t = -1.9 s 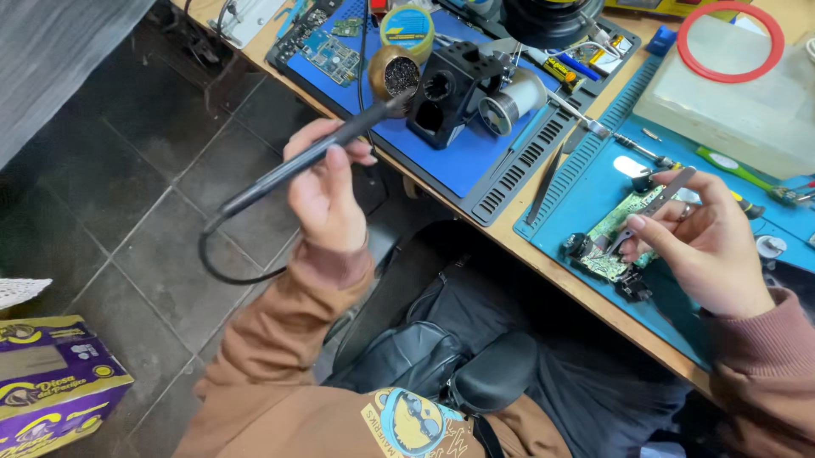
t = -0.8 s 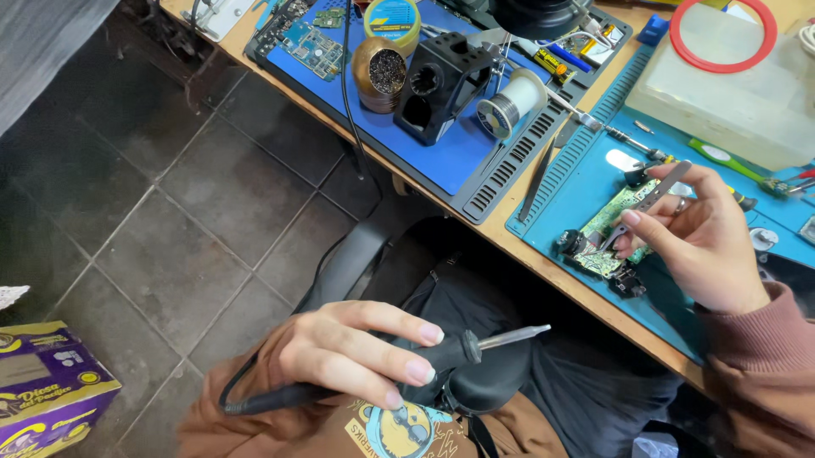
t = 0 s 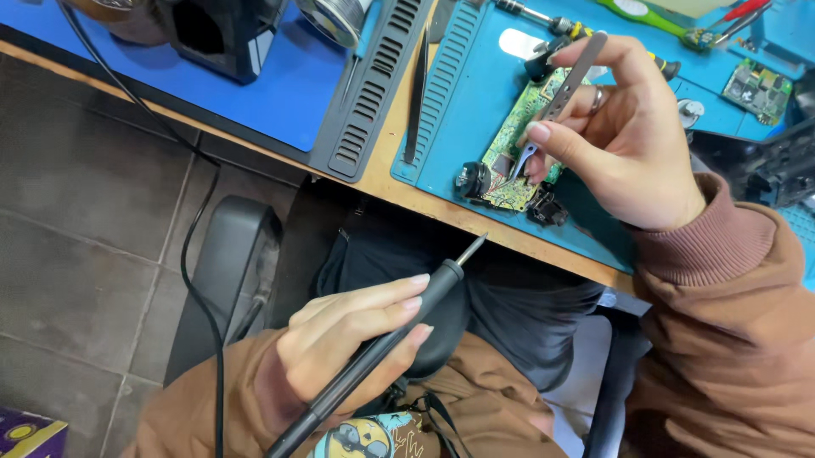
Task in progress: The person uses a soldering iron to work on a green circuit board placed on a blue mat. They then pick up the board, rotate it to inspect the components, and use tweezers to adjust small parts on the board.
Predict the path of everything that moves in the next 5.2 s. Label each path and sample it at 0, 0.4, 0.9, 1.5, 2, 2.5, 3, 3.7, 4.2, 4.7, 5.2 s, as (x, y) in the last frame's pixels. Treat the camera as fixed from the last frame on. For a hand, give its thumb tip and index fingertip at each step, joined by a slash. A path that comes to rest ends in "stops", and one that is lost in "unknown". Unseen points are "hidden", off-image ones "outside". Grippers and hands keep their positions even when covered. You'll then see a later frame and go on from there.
black soldering iron: (382, 346) (400, 334) (415, 324) (416, 321) (425, 317) (458, 326) (473, 321) (477, 322) (476, 320) stops
perforated metal tweezers: (558, 102) (559, 103) (549, 112) (544, 112) (542, 114) (542, 113) (543, 112) (543, 112) (549, 100) stops
left hand: (424, 323)/(414, 304) (435, 311)/(437, 295) (441, 320)/(445, 311) (438, 310)/(431, 294) (444, 300)/(441, 285) (477, 321)/(468, 302) (490, 312)/(479, 298) (496, 309)/(482, 295) stops
right hand: (533, 130)/(561, 68) (531, 129)/(561, 66) (524, 134)/(559, 41) (522, 126)/(561, 44) (519, 129)/(553, 39) (520, 130)/(552, 40) (521, 131)/(557, 33) (520, 130)/(553, 38) (523, 129)/(545, 54) stops

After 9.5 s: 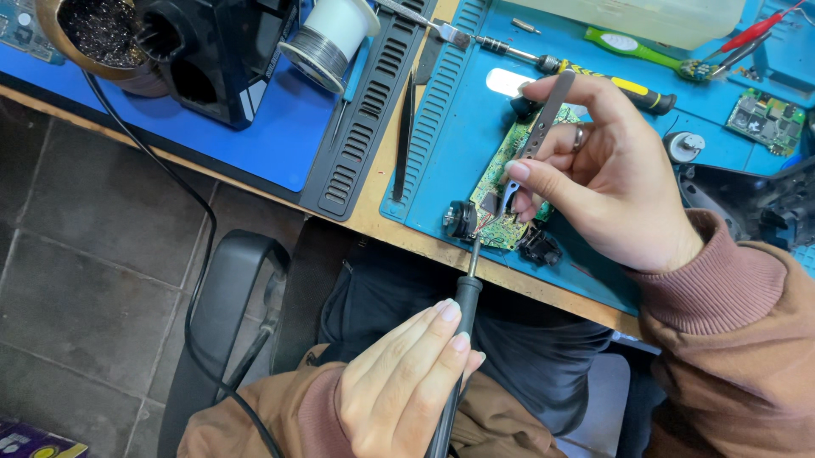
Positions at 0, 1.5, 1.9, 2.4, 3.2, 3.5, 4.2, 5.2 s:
black soldering iron: (455, 365) (451, 379) (450, 379) (448, 380) (435, 391) (432, 390) stops
perforated metal tweezers: (535, 137) (536, 140) (536, 139) (538, 141) (544, 160) (537, 161) (534, 167) (556, 146)
left hand: (476, 353)/(462, 341) (474, 371)/(458, 357) (474, 367)/(456, 357) (470, 370)/(455, 359) (456, 383)/(441, 372) stops
right hand: (513, 169)/(526, 97) (514, 169)/(530, 97) (515, 169)/(530, 97) (517, 168)/(533, 95) (522, 177)/(529, 99) (516, 179)/(525, 98) (514, 189)/(518, 110) (528, 167)/(572, 111)

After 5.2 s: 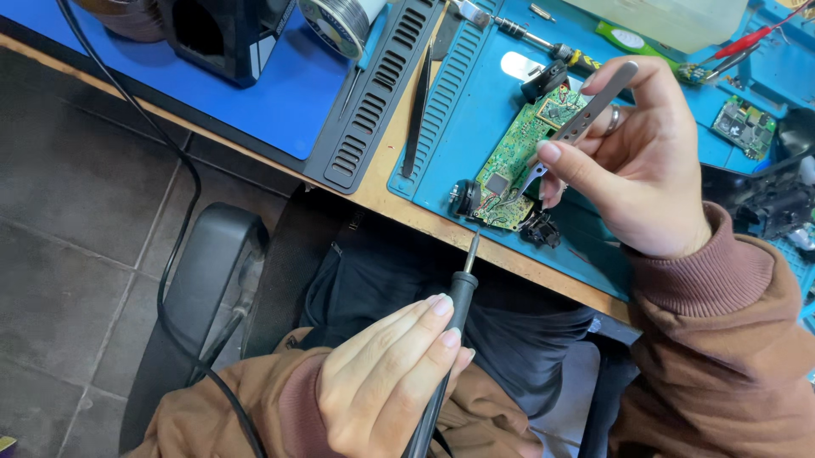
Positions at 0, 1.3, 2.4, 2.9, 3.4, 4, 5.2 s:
right hand: (542, 150)/(591, 96) (548, 142)/(593, 89) (543, 141)/(599, 92) (539, 139)/(575, 56) (541, 140)/(582, 48) (536, 149)/(586, 90) (534, 153)/(576, 90)

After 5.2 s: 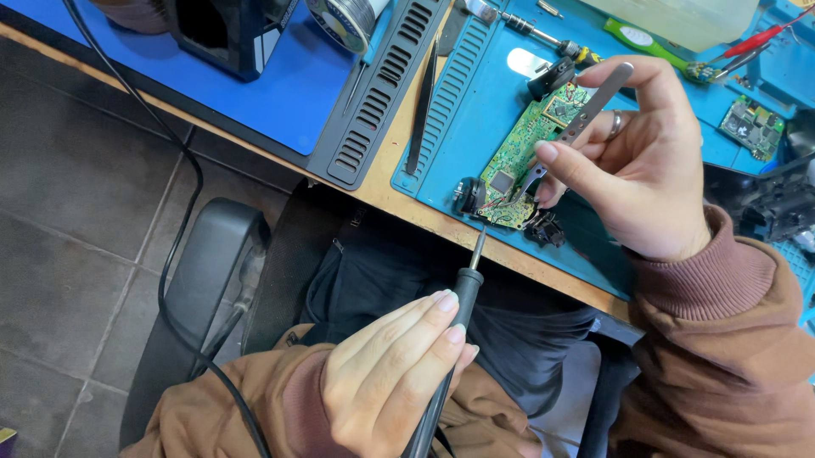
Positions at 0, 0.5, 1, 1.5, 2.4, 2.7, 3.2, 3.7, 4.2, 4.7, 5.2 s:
black soldering iron: (443, 358) (440, 349) (444, 340) stops
left hand: (468, 349)/(458, 336) (465, 341)/(457, 327) (470, 333)/(465, 312) (470, 326)/(463, 307) stops

